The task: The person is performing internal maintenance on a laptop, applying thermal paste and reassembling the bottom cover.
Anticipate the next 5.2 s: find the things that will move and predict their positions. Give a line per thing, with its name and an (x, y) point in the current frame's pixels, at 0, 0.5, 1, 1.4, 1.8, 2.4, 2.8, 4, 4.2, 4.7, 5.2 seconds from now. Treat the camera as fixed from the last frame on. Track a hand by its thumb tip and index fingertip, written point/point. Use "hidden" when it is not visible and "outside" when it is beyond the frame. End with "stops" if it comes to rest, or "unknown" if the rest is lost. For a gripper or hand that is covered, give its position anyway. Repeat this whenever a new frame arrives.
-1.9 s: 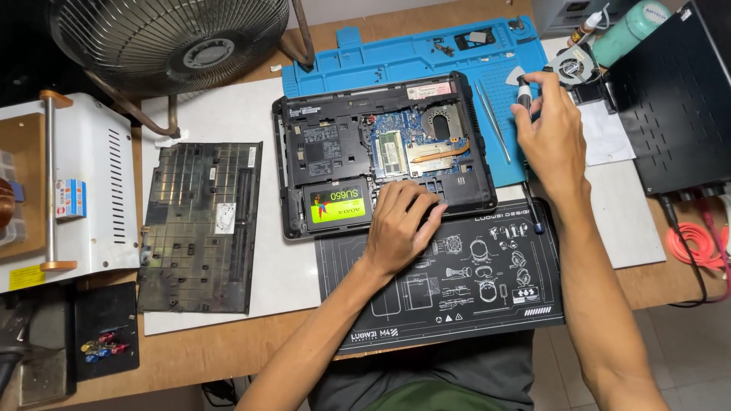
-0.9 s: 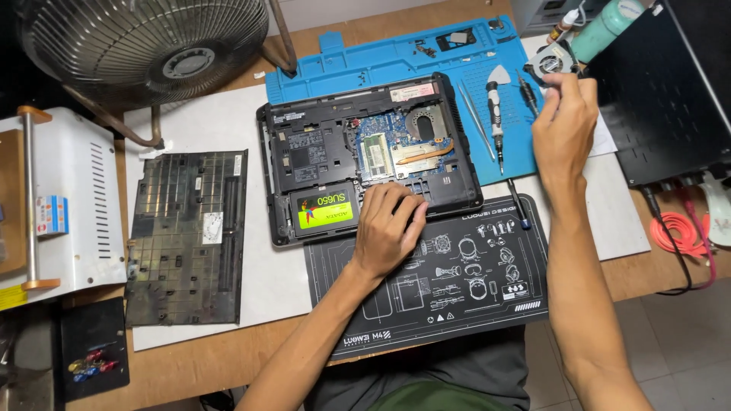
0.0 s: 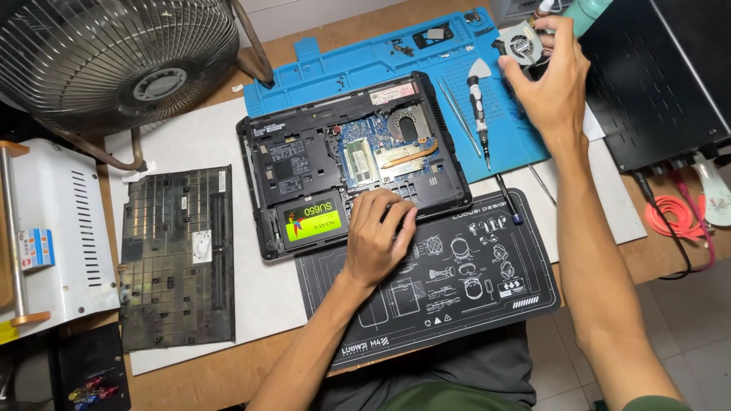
small silver laptop cooling fan: (521, 45) (422, 100) (410, 107) (409, 116) stops
left hand: (416, 210)/(409, 208) (411, 126)/(403, 123) (403, 89)/(411, 86) (405, 103)/(407, 98) (378, 100)/(387, 94) (400, 125)/(401, 106) (400, 118)/(401, 107) (406, 118)/(402, 111) (408, 118)/(399, 111) (407, 123)/(405, 122) (408, 120)/(404, 117)
right hand: (501, 60)/(536, 30) (412, 117)/(434, 85) (421, 124)/(426, 96) (415, 137)/(415, 116) (418, 132)/(416, 121) (416, 135)/(413, 109) (415, 139)/(411, 109) (418, 136)/(416, 120) (418, 134)/(417, 119) (418, 133)/(415, 128) (484, 93)/(491, 82)

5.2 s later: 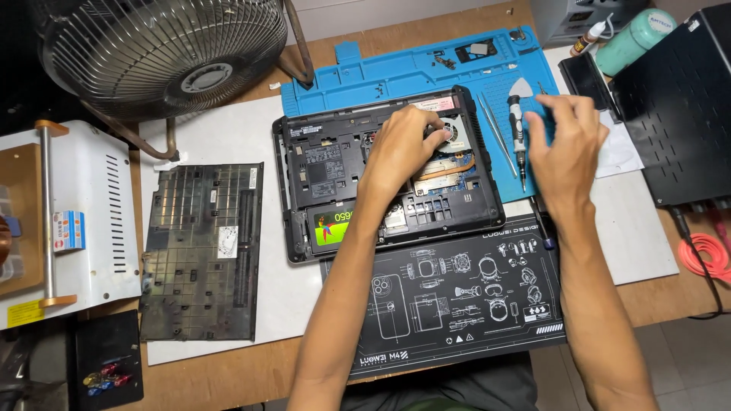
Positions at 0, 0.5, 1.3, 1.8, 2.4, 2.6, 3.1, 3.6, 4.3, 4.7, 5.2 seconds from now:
black precision screwdriver: (553, 110) (555, 110) (461, 65) (453, 64) (450, 70) (449, 69) (449, 67) (453, 58) (451, 40) (497, 93) (505, 117)
left hand: (448, 135)/(443, 132) (428, 119)/(419, 112) (393, 109)/(388, 100) (406, 108)/(404, 98) (410, 106)/(412, 101) (409, 100)/(409, 103) (410, 96)/(409, 103) (409, 88)/(416, 86) (425, 89)/(429, 84) (435, 145)/(428, 129) (430, 152)/(425, 127)
right hand: (527, 115)/(536, 104) (555, 116)/(569, 123) (466, 60)/(471, 58) (457, 59)/(463, 61) (455, 62)/(461, 62) (458, 58)/(464, 59) (460, 56)/(466, 57) (463, 48)/(473, 42) (442, 48)/(458, 20) (489, 99)/(538, 66) (491, 128)/(540, 105)

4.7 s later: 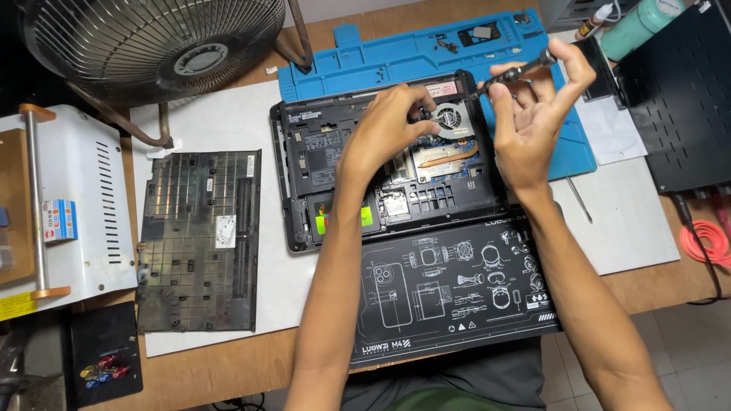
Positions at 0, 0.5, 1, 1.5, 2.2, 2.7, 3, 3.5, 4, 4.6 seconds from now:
black precision screwdriver: (508, 76) (513, 104) (469, 113) (453, 119) (453, 113) (452, 112) (454, 114) (455, 114) (453, 113) (497, 102)
left hand: (440, 133)/(432, 117) (433, 140)/(429, 115) (428, 136)/(425, 134) (425, 135)/(423, 133) (428, 126)/(428, 126) (429, 131)/(432, 130) (427, 133)/(430, 133) stops
right hand: (499, 84)/(552, 47) (498, 115)/(550, 90) (460, 125)/(488, 97) (450, 128)/(467, 99) (449, 126)/(468, 99) (451, 125)/(467, 94) (447, 128)/(468, 99) (449, 126)/(469, 98) (451, 126)/(468, 95) (483, 112)/(522, 88)

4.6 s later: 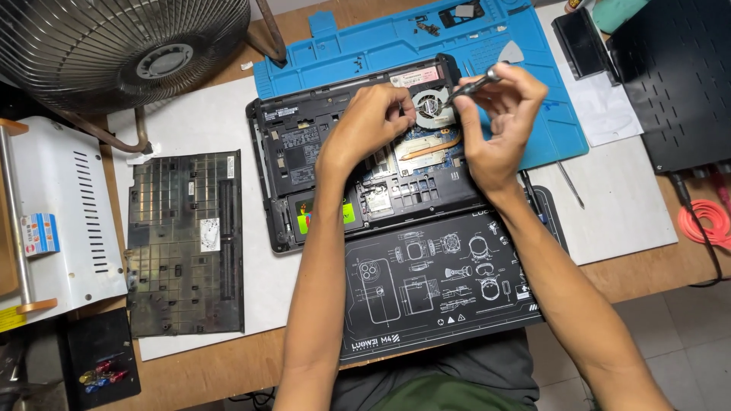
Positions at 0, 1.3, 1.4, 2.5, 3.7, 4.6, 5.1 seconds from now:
black precision screwdriver: (472, 87) (501, 80) (502, 79) (497, 83) (504, 89) (510, 90) (512, 87)
left hand: (412, 121)/(412, 127) (393, 124)/(405, 129) (394, 123)/(405, 130) (410, 128)/(411, 126) (384, 131)/(398, 134) (389, 125)/(403, 136) (389, 125)/(412, 127)
right hand: (459, 98)/(496, 71) (490, 89)/(534, 66) (489, 89)/(533, 66) (488, 87)/(538, 64) (494, 96)/(535, 84) stops

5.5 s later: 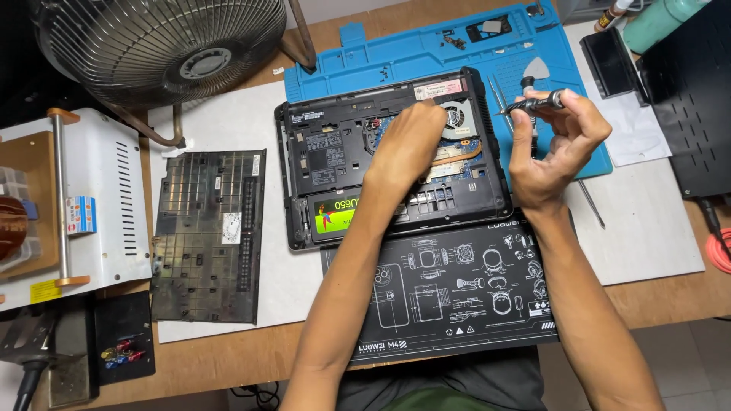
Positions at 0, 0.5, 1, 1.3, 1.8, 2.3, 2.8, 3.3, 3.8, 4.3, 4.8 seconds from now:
black precision screwdriver: (533, 104) (532, 105) (531, 106) (531, 105) (537, 105) (533, 106) (534, 107) (534, 107) (534, 105) (534, 107) (595, 68)
left hand: (403, 137)/(424, 146) (406, 136)/(430, 139) (411, 134)/(430, 139) (411, 135)/(431, 136) (404, 134)/(422, 143) (406, 135)/(422, 144) (404, 135)/(424, 144) (422, 128)/(422, 142) (414, 132)/(423, 142) stops
right hand: (521, 111)/(564, 100) (521, 111)/(562, 100) (518, 112)/(561, 102) (518, 112)/(562, 102) (526, 110)/(569, 102) (521, 112)/(563, 102) (523, 112)/(565, 104) (520, 113)/(564, 105) (520, 112)/(564, 104) (523, 113)/(566, 104) (580, 84)/(617, 41)

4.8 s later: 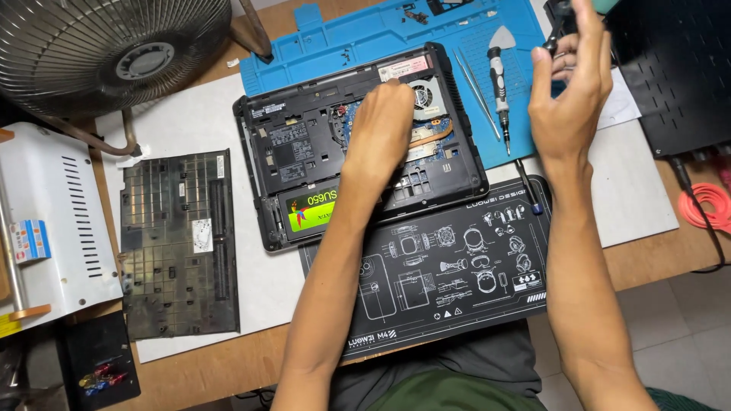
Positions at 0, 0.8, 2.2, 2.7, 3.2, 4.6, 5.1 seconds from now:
black precision screwdriver: (559, 30) (510, 84) stops
left hand: (378, 118)/(395, 125) (387, 113)/(385, 126) (376, 114)/(391, 122) (370, 116)/(387, 122) (398, 108)/(394, 119) (384, 109)/(392, 120) (376, 111)/(393, 129)
right hand: (545, 49)/outside (451, 98)/(441, 81) (451, 97)/(439, 85) (445, 102)/(433, 90) (426, 105)/(420, 97) (452, 92)/(445, 87) (455, 91)/(449, 84)

